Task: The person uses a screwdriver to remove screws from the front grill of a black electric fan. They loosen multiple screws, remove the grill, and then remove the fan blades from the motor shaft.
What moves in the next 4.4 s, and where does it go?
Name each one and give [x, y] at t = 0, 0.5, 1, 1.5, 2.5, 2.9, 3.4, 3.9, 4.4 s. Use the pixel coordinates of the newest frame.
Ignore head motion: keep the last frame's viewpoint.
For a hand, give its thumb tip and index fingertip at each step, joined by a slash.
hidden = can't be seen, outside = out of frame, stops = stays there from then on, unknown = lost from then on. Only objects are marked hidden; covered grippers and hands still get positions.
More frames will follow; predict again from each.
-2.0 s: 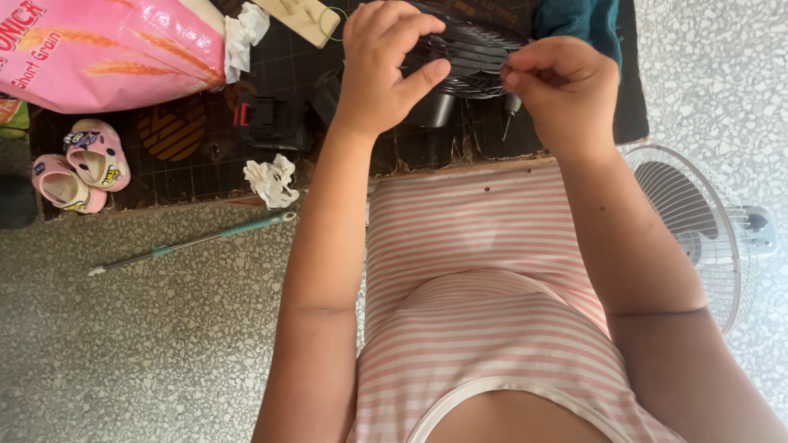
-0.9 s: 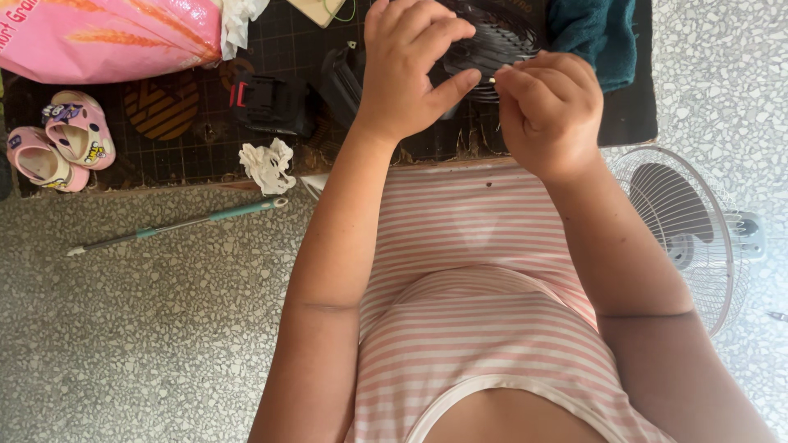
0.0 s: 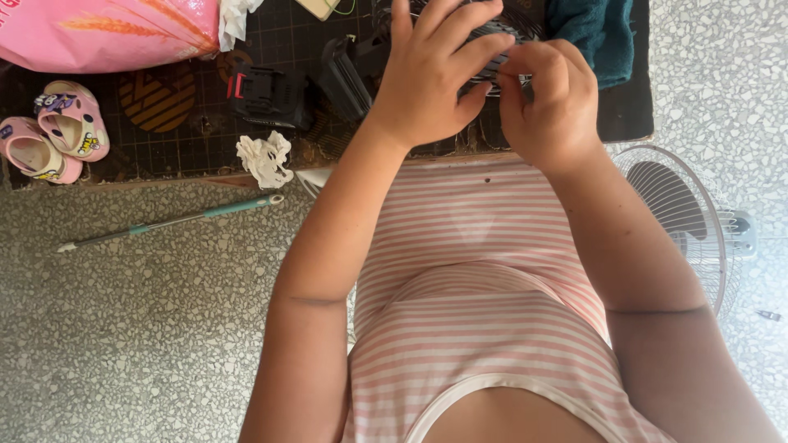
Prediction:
small black electric fan: [474, 49] [485, 49] [450, 42] [450, 44] [465, 40] stops
small metal screw: hidden hidden hidden hidden hidden [615, 63] [573, 83] [561, 104] [574, 94]
tiny metal nut: [351, 38] [351, 38] [351, 38] [351, 38] [351, 38] [348, 45] [344, 56] hidden hidden
left hand: [481, 83]/[502, 46] [484, 91]/[511, 40] [438, 62]/[468, 29] [430, 54]/[455, 18] [362, 29]/[355, 25] [367, 49]/[365, 46] [326, 59]/[336, 55] [335, 50]/[340, 55] [351, 70]/[351, 70]
right hand: [509, 70]/[516, 56] [567, 54]/[599, 21] [561, 39]/[564, 21] [532, 14]/[541, 10] [611, 43]/[615, 44] [613, 62]/[616, 65] [578, 88]/[583, 78] [561, 103]/[559, 102] [558, 107]/[554, 106]

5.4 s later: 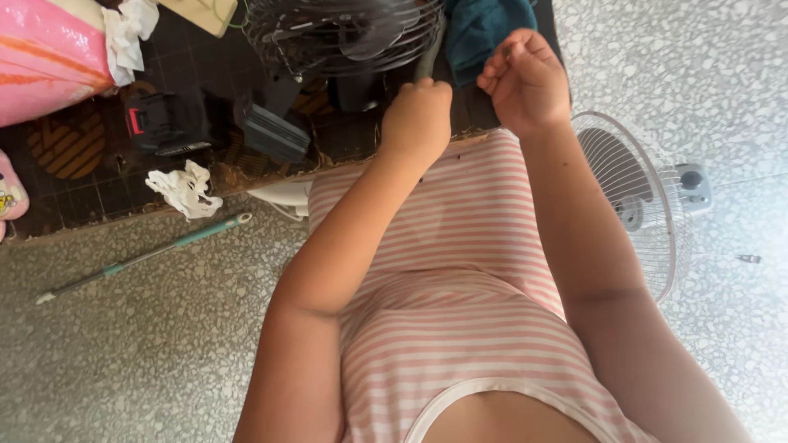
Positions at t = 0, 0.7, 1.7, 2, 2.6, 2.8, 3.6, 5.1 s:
small black electric fan: [351, 34] [351, 34] [351, 34] [351, 34] [351, 34] [351, 34] [357, 43] [378, 24]
small metal screw: [507, 50] [469, 44] [488, 55] [477, 63] [472, 67] [481, 37] [465, 35] hidden
left hand: [441, 103]/[442, 101] [352, 125]/[346, 116] [330, 149]/[321, 137] [345, 151]/[334, 137] [345, 143]/[338, 134] [295, 66]/[286, 59] [318, 80]/[267, 22] [312, 31]/outside
right hand: [517, 45]/[514, 45] [477, 50]/[481, 40] [496, 52]/[498, 43] [481, 67]/[487, 55] [475, 64]/[482, 65] [482, 44]/[494, 35] [473, 35]/[479, 28] [353, 23]/outside

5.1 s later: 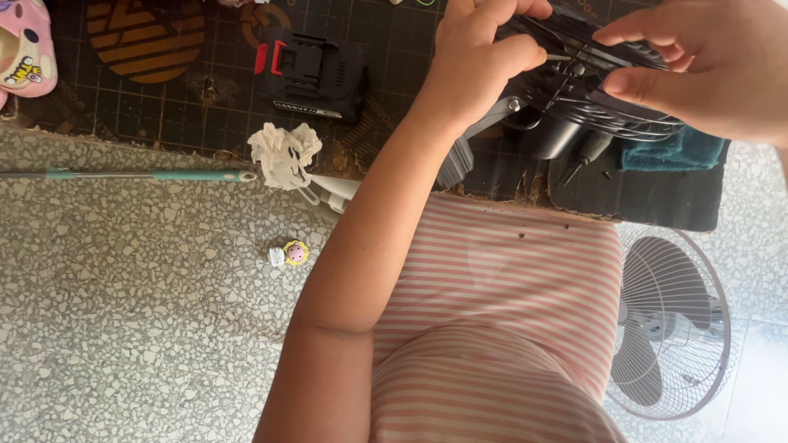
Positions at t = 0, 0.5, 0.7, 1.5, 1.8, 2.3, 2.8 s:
small black electric fan: [585, 76] [583, 71] [581, 73] [591, 75] [590, 76] [590, 51] [594, 51]
left hand: [535, 57]/[539, 15] [552, 41]/[560, 3] [557, 42]/[564, 9] [559, 56]/[565, 25] [563, 54]/outside [580, 18]/outside [578, 7]/outside
right hand: [600, 80]/[600, 36] [628, 54]/[644, 53] [632, 55]/[643, 53] [587, 111]/[619, 40] [620, 75]/[637, 31] [636, 43]/[648, 43] [659, 33]/[662, 38]

